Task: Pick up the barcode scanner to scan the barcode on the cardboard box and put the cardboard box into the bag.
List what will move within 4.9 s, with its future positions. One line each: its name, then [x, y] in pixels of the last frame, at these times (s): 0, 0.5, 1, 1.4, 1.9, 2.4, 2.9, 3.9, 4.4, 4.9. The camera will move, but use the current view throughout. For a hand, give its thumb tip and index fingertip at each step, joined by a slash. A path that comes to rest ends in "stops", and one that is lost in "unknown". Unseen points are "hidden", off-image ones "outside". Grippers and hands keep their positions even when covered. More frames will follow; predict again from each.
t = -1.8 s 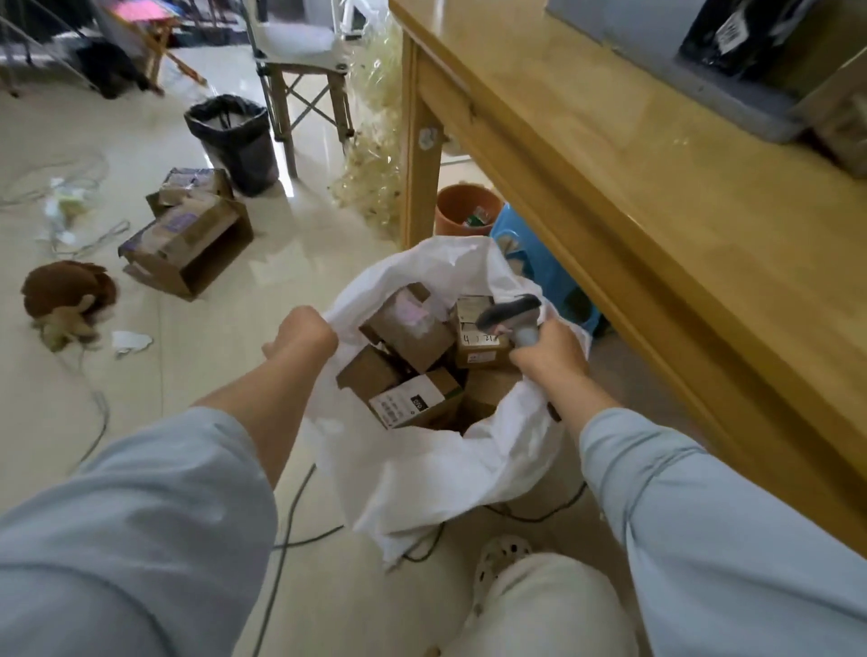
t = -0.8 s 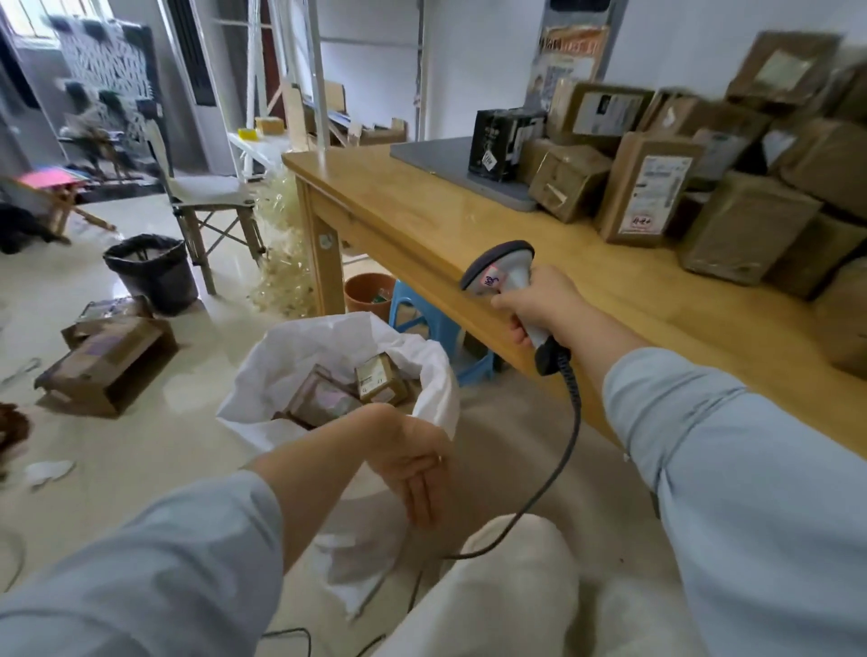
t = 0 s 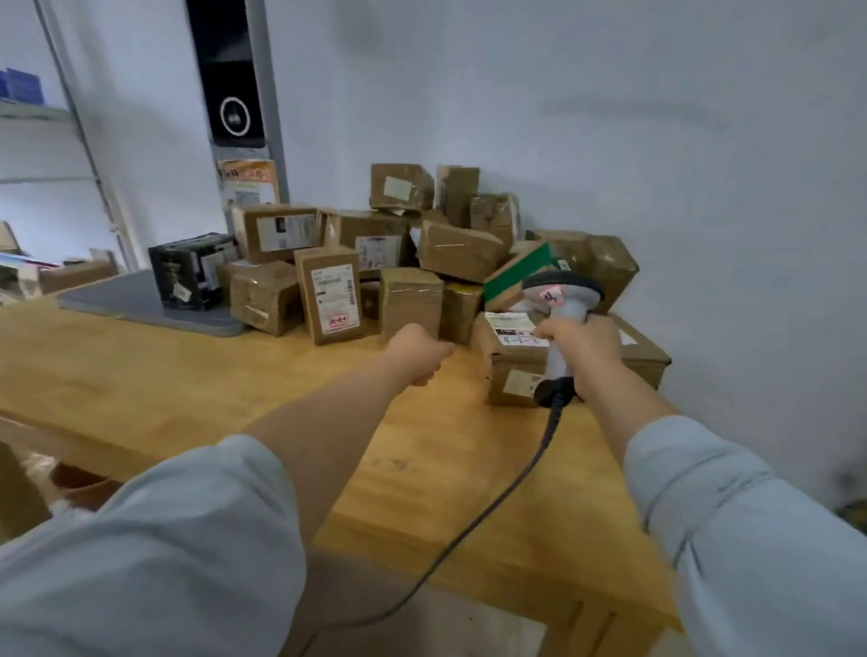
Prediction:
gray barcode scanner: [564, 318] [564, 345] [457, 337] [354, 312] [285, 311] [184, 357] [108, 461] [533, 332] [553, 337] [480, 344]
cardboard box marked 4-1-3: [515, 359] [510, 364] [396, 337] [275, 319] [197, 328] [24, 385] outside hidden hidden hidden
cardboard box with green tape: [519, 275] [519, 275] [519, 275] [519, 275] [519, 275] [519, 275] [519, 275] [519, 275] [483, 353] [387, 364]
left hand: [452, 342]/[441, 352] [479, 336]/[472, 350] [374, 357]/[359, 360] [276, 351]/[245, 334] [198, 359]/[161, 341] [28, 393]/[13, 422] outside [444, 343]/[431, 329] [492, 342]/[477, 348] [388, 342]/[368, 363]
right hand: [526, 326]/[558, 329] [531, 351]/[548, 350] [426, 351]/[439, 339] [318, 326]/[329, 331] [247, 332]/[261, 335] [136, 384]/[157, 383] [60, 493]/[83, 491] [501, 328]/[533, 342] [520, 341]/[522, 344] [446, 348]/[451, 349]

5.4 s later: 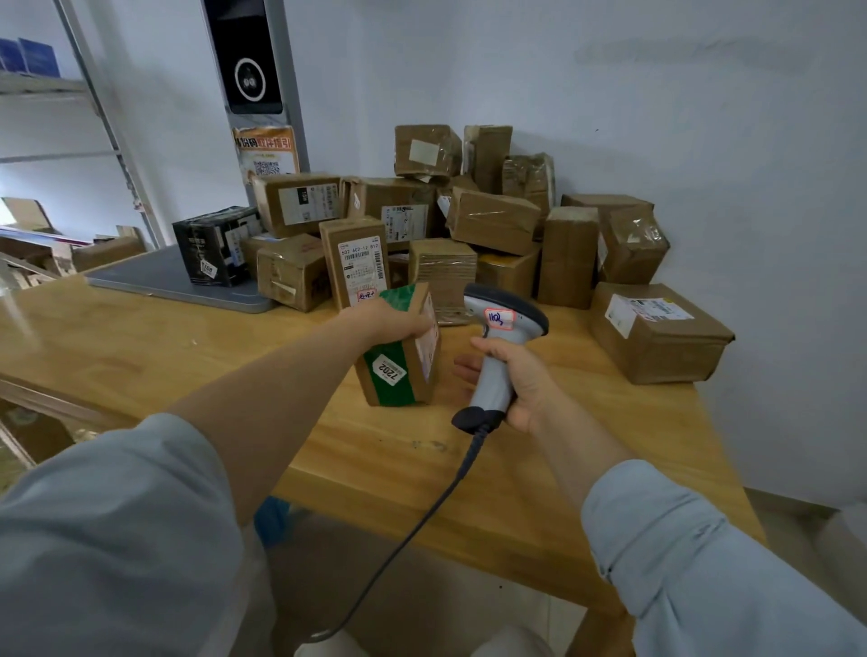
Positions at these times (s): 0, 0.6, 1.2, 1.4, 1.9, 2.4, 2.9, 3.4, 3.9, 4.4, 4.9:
gray barcode scanner: [499, 341] [423, 335] [331, 352] [306, 360] [261, 371] [233, 378] [139, 462] [187, 429] [382, 294] [424, 262] [418, 273]
cardboard box with green tape: [398, 345] [326, 297] [221, 364] [192, 370] [151, 382] [119, 393] outside outside stops
left hand: [426, 323]/[389, 321] [311, 327]/[295, 315] [230, 282]/[194, 291] [210, 287]/[165, 287] [169, 296]/[126, 297] [135, 303]/[91, 306] outside [51, 443]/[41, 484] [283, 283]/[276, 280] [346, 243]/[326, 199] [337, 241]/[322, 220]
right hand: [462, 342]/[465, 346] [389, 337]/[398, 351] [292, 386]/[309, 368] [272, 398]/[283, 374] [223, 409]/[236, 382] [189, 415]/[203, 389] [97, 505]/[114, 497] [143, 457]/[160, 459] [349, 307]/[354, 310] [395, 270]/[399, 274] [382, 283]/[391, 287]

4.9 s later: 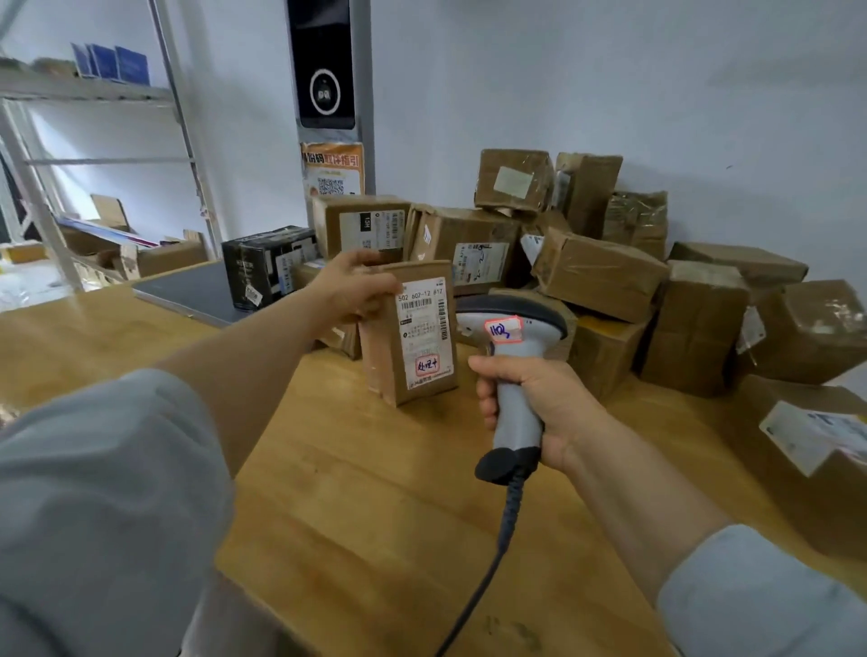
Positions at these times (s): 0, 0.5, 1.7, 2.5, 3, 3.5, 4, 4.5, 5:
gray barcode scanner: [516, 359] [378, 473] [162, 568] [74, 653] [112, 633] [107, 639] [294, 470] [421, 342] [434, 344]
tall cardboard box with red-stamped label: [409, 332] [270, 373] [108, 425] [18, 621] outside outside stops
small cardboard box marked 4-3-11: [341, 336] [341, 336] [341, 336] [341, 336] [341, 336] [341, 336] [341, 336] [341, 336] [351, 305]
left hand: [400, 289]/[384, 259] [244, 304]/[221, 286] [49, 351]/[1, 340] outside outside outside [186, 425]/[148, 381] [351, 307]/[287, 275] [362, 318]/[303, 275]
right hand: [462, 367]/[473, 375] [310, 511]/[329, 517] [78, 624]/[88, 655] outside outside outside [233, 492]/[248, 501] [379, 351]/[387, 353] [402, 353]/[408, 355]

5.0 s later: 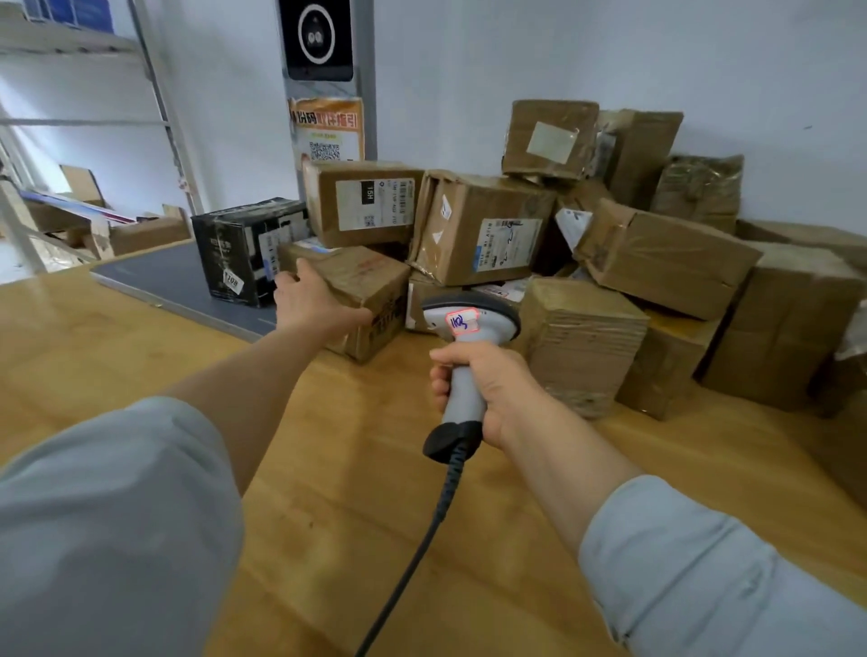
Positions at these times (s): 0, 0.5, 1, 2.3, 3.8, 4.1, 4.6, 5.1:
gray barcode scanner: [467, 352] [495, 443] [526, 623] outside outside outside outside outside
small cardboard box marked 4-3-11: [355, 298] [336, 374] [296, 531] [252, 537] outside outside outside outside
left hand: [368, 314]/[296, 259] [300, 360]/[268, 358] [250, 467]/[192, 441] [247, 552]/[197, 473] outside outside outside outside
right hand: [425, 363]/[434, 369] [428, 453]/[432, 464] [437, 639]/[448, 634] outside unknown

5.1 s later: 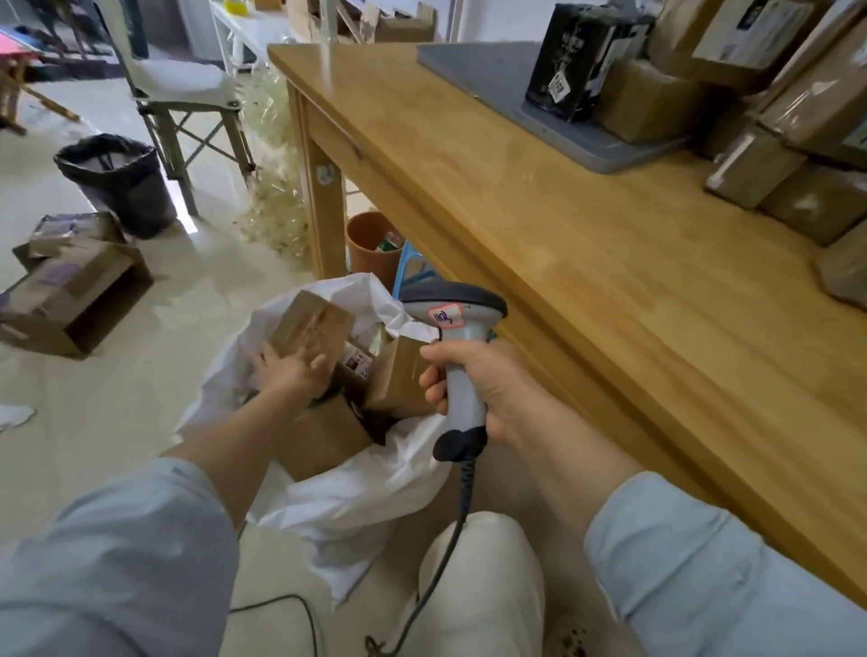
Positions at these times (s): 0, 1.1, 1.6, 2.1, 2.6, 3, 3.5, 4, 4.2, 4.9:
gray barcode scanner: [461, 344] outside outside outside outside outside outside [850, 321] [786, 311] [632, 306]
small cardboard box marked 4-3-11: [309, 336] hidden hidden hidden hidden hidden [286, 403] stops
tape-wrapped cardboard box: [847, 264] [847, 264] [863, 249] [841, 323] [817, 331] [807, 230] [568, 176] [459, 190] [440, 191] [376, 220]
left hand: [320, 351]/[307, 340] outside outside outside outside outside [817, 41]/[695, 30] [600, 59]/[531, 42] [566, 73]/[497, 59] [454, 104]/[394, 97]
right hand: [416, 355]/[426, 362] outside outside outside outside outside outside [720, 351]/[796, 313] [671, 340]/[725, 317] [551, 348]/[579, 344]

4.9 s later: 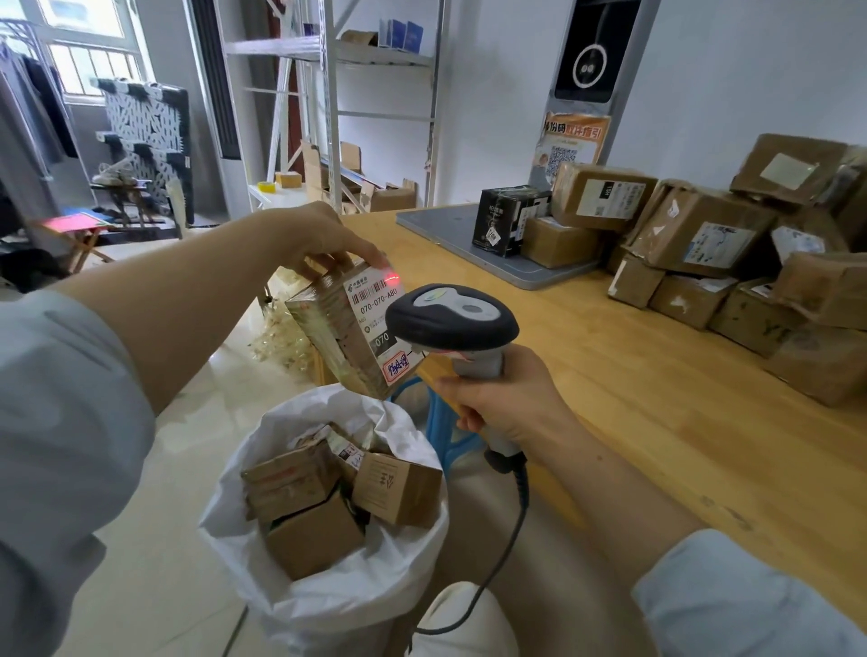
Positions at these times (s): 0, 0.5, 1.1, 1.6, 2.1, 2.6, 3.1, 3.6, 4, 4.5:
gray barcode scanner: [473, 359] [448, 369] [443, 466] [457, 509] [452, 517] [446, 507] [432, 470] [405, 460] [411, 461] [370, 372]
white woven bag: [328, 522] [328, 522] [328, 522] [328, 522] [337, 489] [330, 490] [315, 491] [315, 493] [321, 487] [268, 507]
tape-wrapped cardboard box: [355, 329] [333, 341] [330, 411] [352, 434] [346, 452] [352, 440] [357, 467] [347, 479] stops
left hand: [389, 266]/[360, 263] [364, 283]/[338, 279] [341, 385]/[320, 379] [376, 435]/[341, 412] [364, 451]/[343, 434] [372, 440]/[348, 417] [381, 481]/[379, 467] [253, 463]/[235, 458] [242, 474]/[232, 481] [176, 415]/[176, 414]
right hand: [437, 386]/[447, 380] [413, 394]/[419, 384] [411, 485]/[417, 486] [432, 519]/[443, 521] [424, 519]/[433, 527] [419, 513]/[435, 518] [410, 484]/[424, 473] [390, 471]/[402, 468] [399, 474]/[408, 467] [358, 390]/[362, 381]

